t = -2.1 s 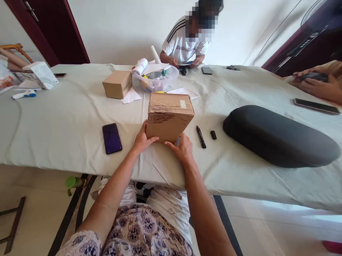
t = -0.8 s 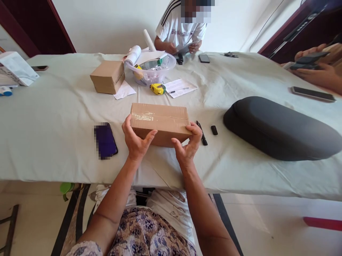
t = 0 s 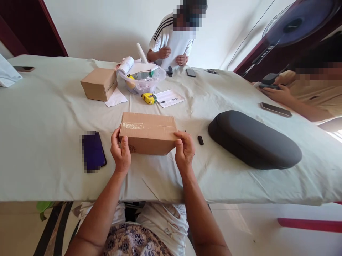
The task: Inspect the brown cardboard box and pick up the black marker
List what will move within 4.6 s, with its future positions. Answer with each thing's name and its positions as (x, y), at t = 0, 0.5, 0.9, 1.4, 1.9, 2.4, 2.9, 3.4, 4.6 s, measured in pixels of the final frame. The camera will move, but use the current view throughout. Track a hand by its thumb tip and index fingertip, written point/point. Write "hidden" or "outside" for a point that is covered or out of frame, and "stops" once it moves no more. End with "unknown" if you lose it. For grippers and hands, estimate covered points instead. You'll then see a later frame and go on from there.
brown cardboard box with tape and black scribbles: (149, 132) (147, 127) (145, 125) (153, 124) (151, 128) (149, 131) (146, 130) (151, 127) (154, 126)
left hand: (123, 137)/(119, 128) (124, 135)/(123, 131) (128, 136)/(123, 132) (140, 140)/(126, 128) (152, 144)/(128, 130) (139, 139)/(120, 130) (137, 139)/(128, 128) (154, 150)/(146, 135) (141, 141)/(136, 130)
right hand: (177, 140)/(173, 136) (167, 142)/(168, 137) (167, 142)/(167, 141) (175, 140)/(177, 137) (158, 143)/(176, 139) (172, 142)/(173, 142) (162, 149)/(162, 145) (158, 144)/(169, 134) (174, 139)/(173, 137)

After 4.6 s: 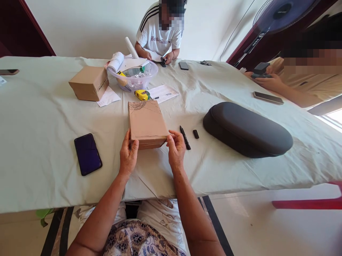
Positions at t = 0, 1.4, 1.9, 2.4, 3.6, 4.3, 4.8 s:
brown cardboard box with tape and black scribbles: (148, 124) (148, 123) (149, 125) (148, 124) (147, 122) (146, 120) (148, 117)
left hand: (136, 141)/(130, 129) (146, 145)/(138, 139) (149, 145)/(140, 140) (138, 145)/(139, 140) (133, 139)/(129, 133) (131, 145)/(131, 144) (133, 140)/(132, 140)
right hand: (169, 135)/(168, 133) (156, 148)/(163, 134) (154, 142)/(164, 136) (168, 141)/(164, 136) (157, 139)/(160, 134) (153, 146)/(154, 146) (158, 140)/(160, 142)

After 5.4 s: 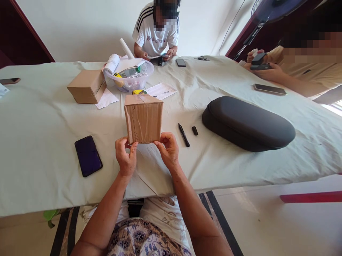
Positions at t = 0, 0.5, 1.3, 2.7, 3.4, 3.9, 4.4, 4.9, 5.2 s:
brown cardboard box with tape and black scribbles: (144, 119) (146, 118) (150, 128) (141, 125) (149, 126) (150, 130) (146, 130) (142, 131) (143, 131)
left hand: (135, 142)/(130, 140) (136, 143)/(132, 139) (141, 146)/(143, 141) (143, 147)/(129, 129) (138, 146)/(137, 135) (130, 145)/(133, 136) (129, 141)/(119, 131) (132, 140)/(112, 131) (138, 140)/(113, 131)
right hand: (155, 141)/(160, 140) (148, 141)/(158, 142) (149, 145)/(167, 129) (146, 151)/(139, 144) (158, 135)/(157, 134) (181, 130)/(181, 129) (175, 134)/(175, 139) (170, 136)/(173, 147) (171, 135)/(173, 145)

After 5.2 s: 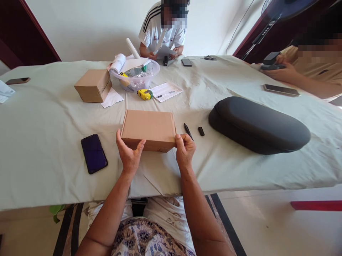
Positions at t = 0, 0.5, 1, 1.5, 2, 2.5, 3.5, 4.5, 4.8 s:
brown cardboard box with tape and black scribbles: (149, 130) (149, 129) (139, 123) (146, 124) (149, 121) (145, 118) (151, 117) (144, 117) (145, 118)
left hand: (144, 139)/(119, 130) (137, 138)/(119, 129) (150, 145)/(139, 130) (155, 148)/(143, 131) (139, 139)/(136, 129) (125, 136)/(123, 128) (127, 135)/(126, 127) (127, 134)/(128, 132) (127, 135)/(127, 134)
right hand: (178, 134)/(179, 145) (170, 135)/(177, 142) (156, 144)/(155, 146) (157, 137)/(175, 122) (169, 132)/(168, 131) (165, 134)/(163, 130) (162, 138)/(168, 125) (146, 149)/(156, 126) (147, 151)/(153, 129)

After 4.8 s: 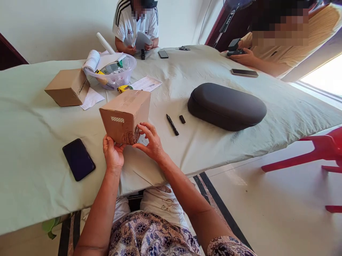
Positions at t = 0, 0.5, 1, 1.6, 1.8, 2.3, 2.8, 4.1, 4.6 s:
brown cardboard box with tape and black scribbles: (126, 116) (131, 119) (132, 119) (130, 122) (128, 122) stops
left hand: (110, 135)/(111, 134) (112, 136)/(113, 141) (109, 136)/(111, 139) (96, 136)/(104, 130) (108, 133)/(99, 129) (120, 137)/(111, 127) (123, 137)/(112, 126) (107, 136)/(115, 129) (105, 135)/(116, 126)
right hand: (132, 147)/(136, 125) (134, 145)/(141, 126) (154, 126)/(160, 116) (160, 127)/(157, 122) (154, 132)/(153, 126) (134, 147)/(132, 141) (134, 146)/(132, 142) (155, 127)/(150, 125) (151, 132)/(154, 119)

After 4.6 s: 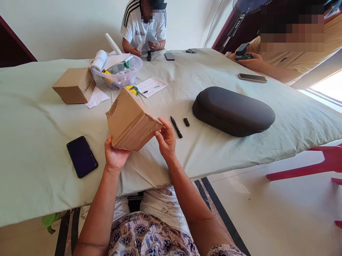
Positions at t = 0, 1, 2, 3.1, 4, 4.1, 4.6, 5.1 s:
brown cardboard box with tape and black scribbles: (132, 121) (133, 120) (131, 119) (127, 115) (133, 122) (133, 123) (139, 125) (142, 125)
left hand: (110, 133)/(121, 125) (105, 132)/(125, 124) (114, 133)/(123, 126) (97, 136)/(116, 123) (103, 133)/(114, 126) (103, 133)/(114, 126) (104, 133)/(116, 128) (110, 133)/(119, 130)
right hand: (155, 132)/(158, 120) (135, 154)/(165, 119) (164, 127)/(162, 128) (156, 131)/(156, 127) (148, 148)/(149, 125) (148, 147)/(150, 124) (167, 125)/(175, 118) (179, 123)/(174, 128)

